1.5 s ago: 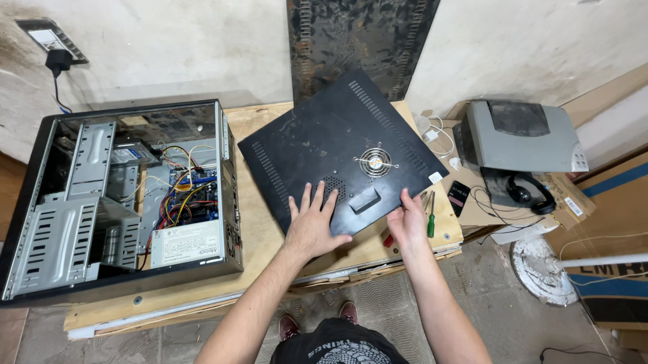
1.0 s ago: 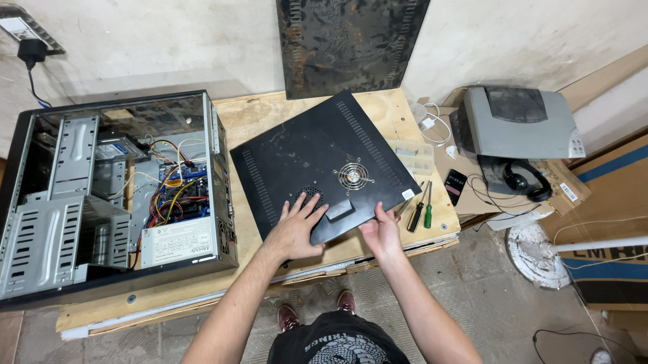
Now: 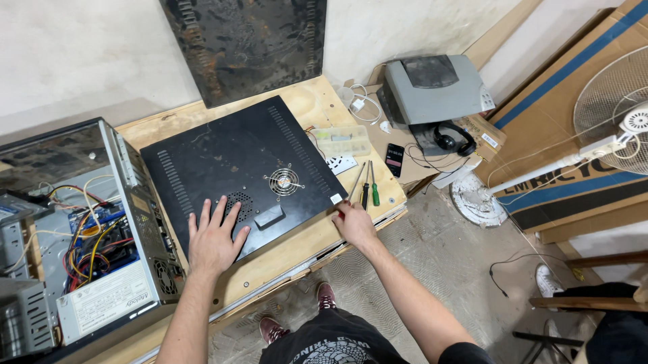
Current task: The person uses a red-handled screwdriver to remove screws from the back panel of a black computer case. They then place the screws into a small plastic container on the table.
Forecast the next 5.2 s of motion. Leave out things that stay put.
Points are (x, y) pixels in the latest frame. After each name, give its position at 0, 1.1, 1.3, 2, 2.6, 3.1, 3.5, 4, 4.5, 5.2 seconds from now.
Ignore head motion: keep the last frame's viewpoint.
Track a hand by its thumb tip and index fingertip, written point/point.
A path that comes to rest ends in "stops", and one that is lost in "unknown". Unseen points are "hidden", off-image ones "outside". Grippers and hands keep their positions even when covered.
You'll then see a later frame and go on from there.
red-handled screwdriver: (352, 192) (349, 198) (365, 184) (368, 205) (370, 198) stops
green-handled screwdriver: (375, 188) (375, 188) (377, 186) (387, 175) stops
black-and-yellow-handled screwdriver: (366, 189) (366, 189) (377, 178) (380, 184) stops
left hand: (249, 228)/(241, 204) (230, 225)/(229, 211) stops
right hand: (332, 217)/(335, 209) (340, 208)/(346, 193) (351, 204)/(357, 187) (357, 188)/(359, 176) (331, 196)/(326, 192) (344, 185)/(341, 187) (348, 185)/(338, 181) (344, 184)/(338, 182) (355, 181)/(350, 178) (365, 213)/(361, 213)

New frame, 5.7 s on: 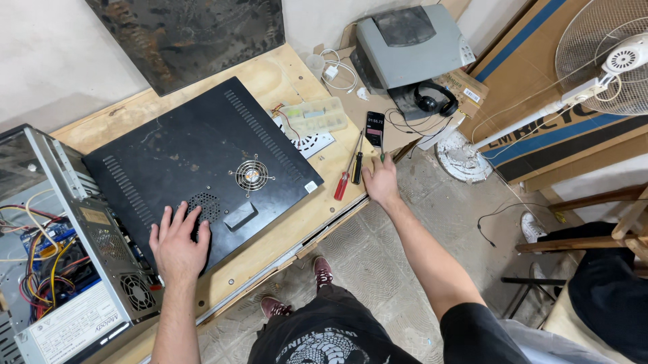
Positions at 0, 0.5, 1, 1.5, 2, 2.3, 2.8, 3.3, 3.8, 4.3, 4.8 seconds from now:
red-handled screwdriver: (345, 176) (345, 176) (345, 176) (345, 173) (343, 161) (302, 158) (211, 196) (204, 197) stops
green-handled screwdriver: (382, 155) (371, 157) (369, 165) stops
left hand: (206, 225)/(200, 211) (206, 224)/(199, 210) (205, 222)/(199, 208) (206, 222)/(201, 209) (208, 224)/(201, 210) (209, 224)/(198, 209) (219, 227)/(204, 207) (219, 226)/(203, 207) unknown
right hand: (358, 169)/(366, 158) (367, 170)/(363, 166) (347, 184)/(341, 179) (333, 198)/(330, 200) (341, 183)/(336, 179) (325, 161)/(325, 143) (229, 176)/(226, 159) (223, 180)/(218, 163) (224, 181)/(217, 164) stops

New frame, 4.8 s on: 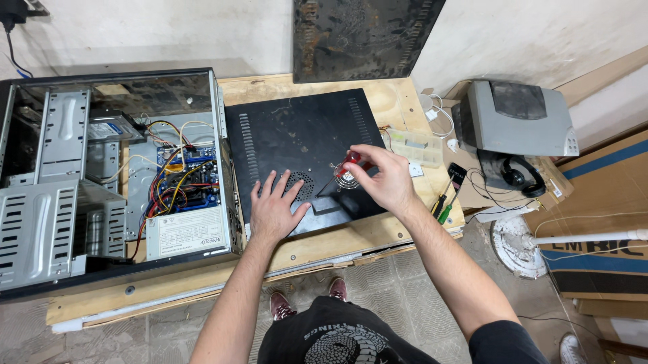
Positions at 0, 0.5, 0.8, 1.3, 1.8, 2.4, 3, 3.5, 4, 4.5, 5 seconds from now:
red-handled screwdriver: (345, 165) (329, 162) (325, 162) (319, 167) (316, 182) (323, 178) (323, 181) (322, 180) (320, 181) (321, 181) (321, 176)
right hand: (348, 163)/(351, 146) (317, 163)/(315, 150) (317, 160)/(312, 155) (313, 149)/(314, 158) (303, 154)/(312, 162) (327, 178)/(328, 170) (322, 172)/(328, 160) (315, 173)/(326, 157) (326, 178)/(313, 172) (327, 172)/(321, 164) (325, 168)/(326, 153)

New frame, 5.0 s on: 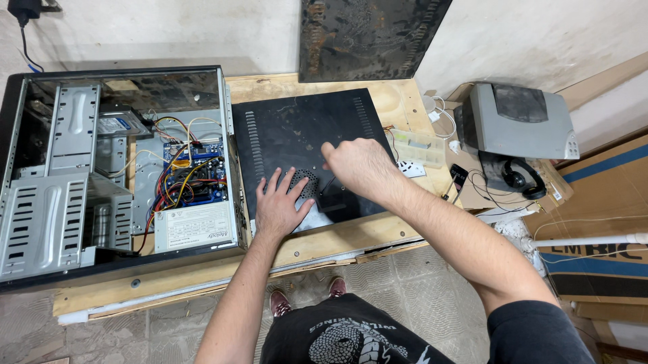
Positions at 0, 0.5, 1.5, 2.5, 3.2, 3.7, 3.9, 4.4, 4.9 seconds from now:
red-handled screwdriver: (328, 173) (340, 178) (334, 174) (308, 186) (311, 187) (317, 188) (317, 188) (332, 157) (345, 135)
right hand: (332, 166)/(333, 150) (346, 178)/(351, 167) (344, 192)/(345, 173) (325, 194)/(324, 189) (325, 199)/(327, 192) (327, 198)/(329, 194) (329, 203)/(328, 199) (341, 173)/(335, 166) (345, 133)/(358, 117)

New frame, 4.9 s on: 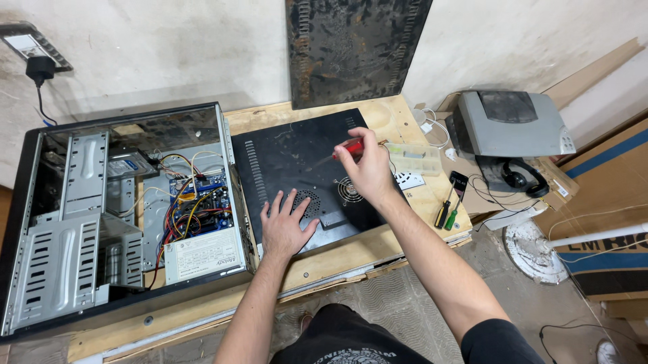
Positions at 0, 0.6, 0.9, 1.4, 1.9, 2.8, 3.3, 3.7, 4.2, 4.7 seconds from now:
red-handled screwdriver: (339, 153) (330, 149) (329, 149) (327, 149) (328, 149) (328, 148) (327, 148) (327, 147) (323, 150) (320, 155)
right hand: (339, 150)/(350, 134) (322, 141)/(328, 129) (319, 141)/(326, 128) (319, 142)/(323, 130) (320, 142)/(326, 129) (321, 143)/(327, 130) (319, 143)/(325, 129) (320, 143)/(324, 129) (310, 141)/(312, 144) (306, 130)/(308, 145)

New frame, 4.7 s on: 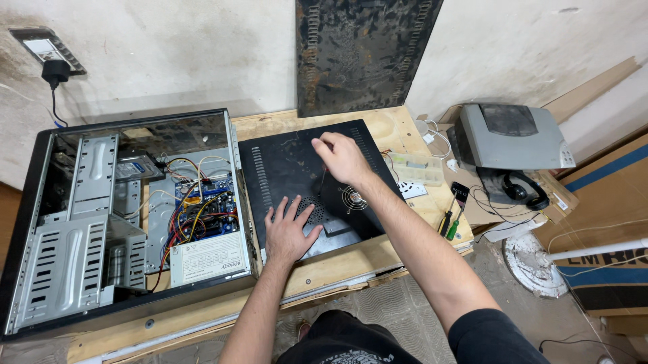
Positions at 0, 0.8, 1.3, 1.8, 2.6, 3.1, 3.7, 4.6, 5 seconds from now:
right hand: (314, 139)/(315, 154) (316, 174)/(324, 153) (333, 171)/(332, 174) (327, 158)/(322, 145) (330, 167)/(324, 150) (327, 165)/(326, 149) (329, 165)/(323, 135) (319, 160)/(324, 147) (321, 161)/(324, 142)

